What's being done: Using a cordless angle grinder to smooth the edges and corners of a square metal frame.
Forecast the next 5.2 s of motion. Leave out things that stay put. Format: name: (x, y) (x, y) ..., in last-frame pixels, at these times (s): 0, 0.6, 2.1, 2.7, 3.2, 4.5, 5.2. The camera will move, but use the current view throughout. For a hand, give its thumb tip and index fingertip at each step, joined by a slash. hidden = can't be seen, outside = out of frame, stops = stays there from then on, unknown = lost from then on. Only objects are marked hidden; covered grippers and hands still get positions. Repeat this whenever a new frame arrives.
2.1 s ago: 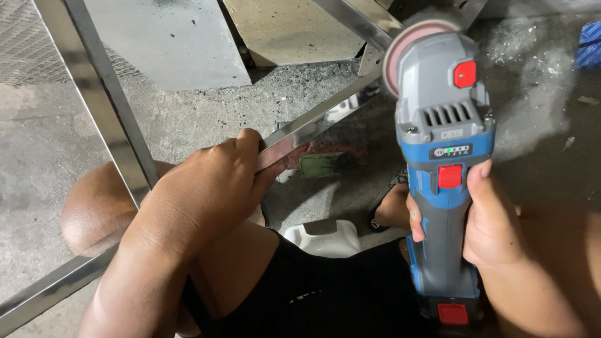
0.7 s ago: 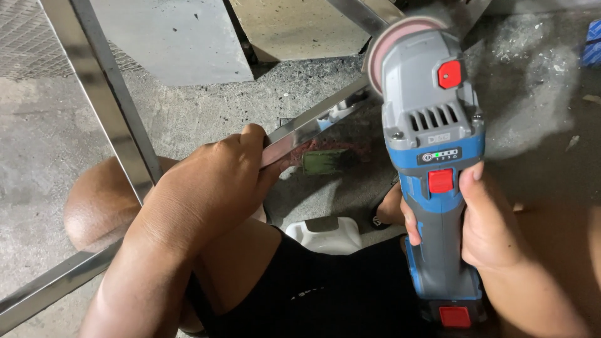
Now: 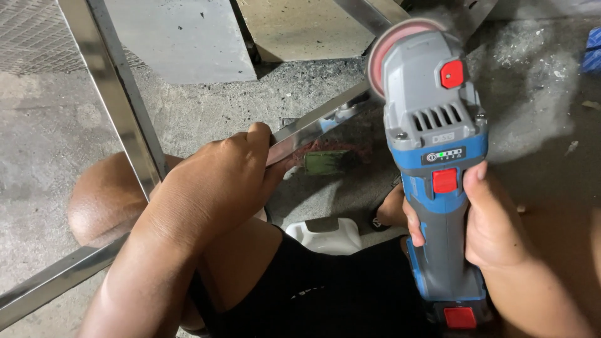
blue and gray cordless angle grinder: (444, 174) (464, 158) (475, 161) (470, 158) (467, 159) (491, 157) (467, 165)
right hand: (480, 164)/(404, 166) (504, 154)/(425, 176) (521, 160)/(429, 172) (515, 155)/(425, 171) (511, 156)/(427, 178) (542, 155)/(439, 153) (512, 159)/(424, 179)

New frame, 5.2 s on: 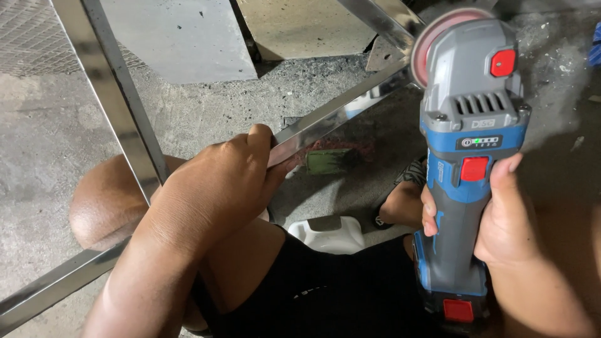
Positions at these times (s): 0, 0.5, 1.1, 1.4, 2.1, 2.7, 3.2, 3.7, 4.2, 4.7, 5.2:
blue and gray cordless angle grinder: (472, 164) (466, 165) (459, 168) (448, 180) (449, 178) (513, 151) (472, 168) (452, 180) (486, 151) (501, 150) (475, 160)
right hand: (518, 158)/(428, 178) (507, 160)/(426, 178) (503, 163)/(421, 181) (486, 169)/(407, 170) (486, 167)/(405, 166) (567, 153)/(459, 141) (515, 161)/(429, 177) (491, 169)/(410, 172) (530, 148)/(441, 167) (551, 152)/(449, 167) (519, 157)/(436, 182)

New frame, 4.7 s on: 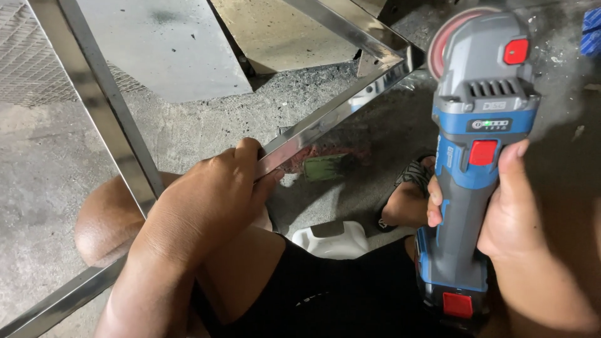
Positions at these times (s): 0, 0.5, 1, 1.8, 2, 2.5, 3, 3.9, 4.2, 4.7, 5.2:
blue and gray cordless angle grinder: (481, 147) (456, 158) (459, 153) (453, 159) (452, 160) (454, 161) (458, 158) (504, 149) (489, 152) (471, 151) (469, 152)
right hand: (526, 146)/(434, 166) (496, 153)/(423, 182) (499, 147)/(423, 178) (491, 152)/(418, 182) (489, 150)/(416, 179) (492, 152)/(418, 180) (499, 152)/(419, 174) (551, 145)/(451, 160) (538, 149)/(442, 166) (516, 146)/(432, 172) (512, 145)/(431, 175)

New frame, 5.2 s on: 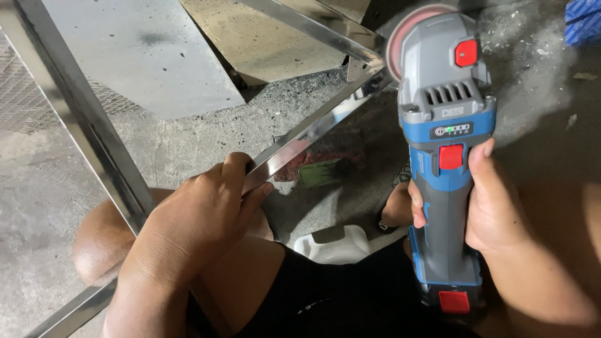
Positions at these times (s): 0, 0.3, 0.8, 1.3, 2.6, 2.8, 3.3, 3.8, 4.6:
blue and gray cordless angle grinder: (450, 152) (450, 152) (457, 150) (476, 140) (455, 144) (448, 151) (480, 142) (456, 144) (438, 145)
right hand: (488, 143)/(416, 177) (490, 145)/(418, 177) (497, 141)/(421, 172) (518, 138)/(434, 163) (495, 137)/(421, 170) (487, 142)/(414, 175) (526, 140)/(434, 158) (495, 140)/(418, 161) (479, 139)/(402, 165)

